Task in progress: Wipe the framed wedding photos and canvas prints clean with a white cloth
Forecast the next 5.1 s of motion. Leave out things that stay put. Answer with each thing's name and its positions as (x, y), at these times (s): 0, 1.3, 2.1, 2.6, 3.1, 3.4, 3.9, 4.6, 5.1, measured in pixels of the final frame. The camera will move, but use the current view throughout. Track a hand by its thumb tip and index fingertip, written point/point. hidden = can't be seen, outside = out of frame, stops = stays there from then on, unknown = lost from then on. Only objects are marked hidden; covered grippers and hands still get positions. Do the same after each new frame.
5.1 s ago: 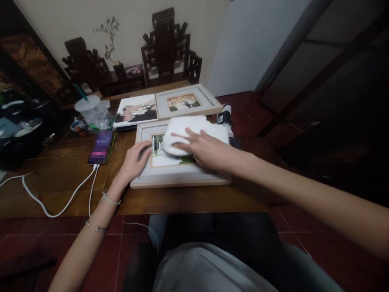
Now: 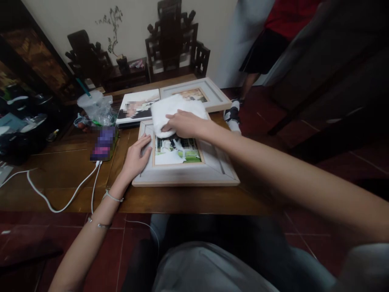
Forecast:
white cloth: (177, 114) (211, 131) (197, 116) (210, 170) (194, 119) (204, 149) (197, 135) (203, 167) (190, 122)
right hand: (176, 128)/(163, 133) (207, 146)/(188, 142) (198, 131)/(176, 126) (217, 195)/(182, 189) (194, 133)/(174, 132) (207, 168)/(178, 168) (200, 151)/(174, 147) (216, 188)/(179, 188) (194, 138)/(169, 136)

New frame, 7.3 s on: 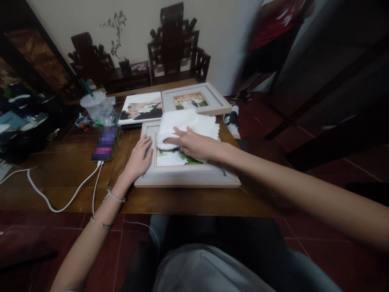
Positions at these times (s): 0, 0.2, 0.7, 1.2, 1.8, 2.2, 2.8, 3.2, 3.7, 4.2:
white cloth: (187, 131) (192, 159) (177, 136) (179, 158) (186, 161) (248, 155) (188, 110) (183, 117) (227, 146) (198, 120)
left hand: (152, 149)/(156, 140) (151, 149)/(156, 140) (148, 140)/(152, 133) (146, 139)/(152, 135) (152, 147)/(155, 141) stops
right hand: (186, 145)/(163, 144) (195, 172)/(168, 174) (177, 149)/(153, 150) (181, 174)/(162, 181) (184, 180)/(166, 187) (252, 179)/(217, 183) (192, 123)/(169, 120) (178, 127)/(167, 131) (236, 162)/(206, 165) (203, 130)/(181, 129)

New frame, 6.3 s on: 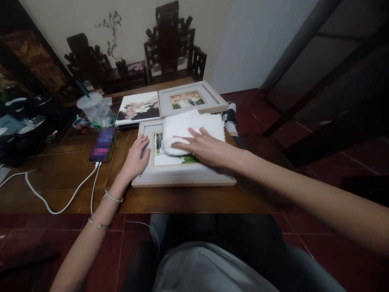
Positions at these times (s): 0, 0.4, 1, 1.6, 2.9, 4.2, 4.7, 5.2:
white cloth: (192, 134) (196, 165) (186, 136) (173, 131) (169, 155) (187, 165) (236, 134) (162, 123)
left hand: (149, 149)/(151, 140) (149, 149)/(152, 140) (149, 149)/(152, 140) (146, 141)/(149, 131) (137, 136)/(147, 133) (151, 147)/(152, 139) (152, 148)/(155, 140) (153, 147)/(156, 143)
right hand: (196, 146)/(170, 147) (209, 184)/(172, 180) (191, 149)/(163, 152) (168, 143)/(148, 143) (168, 170)/(156, 176) (186, 189)/(165, 188) (241, 154)/(210, 157) (162, 131)/(147, 135)

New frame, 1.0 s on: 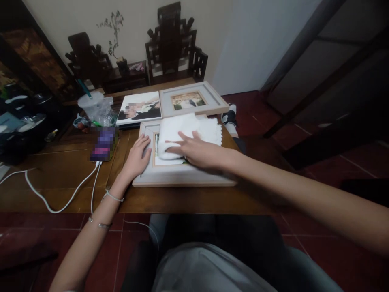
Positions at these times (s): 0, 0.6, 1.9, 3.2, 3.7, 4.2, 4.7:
white cloth: (188, 136) (175, 132) (170, 155) (188, 165) (238, 135) (164, 123) (217, 114)
left hand: (151, 148)/(153, 140) (148, 141)/(150, 131) (139, 135)/(148, 133) (153, 147)/(153, 139) (154, 148)/(156, 140) stops
right hand: (192, 149)/(165, 152) (170, 143)/(150, 143) (169, 170)/(157, 176) (188, 190)/(167, 188) (243, 155)/(211, 157) (164, 131)/(149, 134) (217, 130)/(195, 134)

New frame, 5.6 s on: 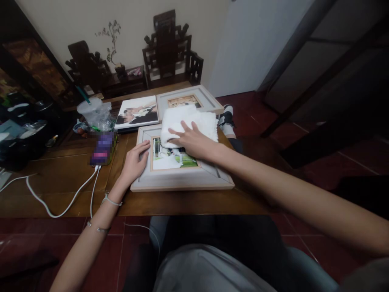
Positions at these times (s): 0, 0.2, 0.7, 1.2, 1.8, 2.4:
white cloth: (187, 127) (194, 146) (180, 149) (171, 154) (199, 126) (190, 178)
left hand: (149, 152)/(154, 146) (150, 152)/(153, 145) (148, 148)/(152, 143) (141, 143)/(145, 135) (146, 146)/(149, 141) (146, 146)/(149, 142)
right hand: (192, 141)/(167, 140) (199, 164)/(171, 163) (183, 166)/(156, 160) (172, 170)/(150, 176) (200, 141)/(177, 137) (205, 196)/(175, 210)

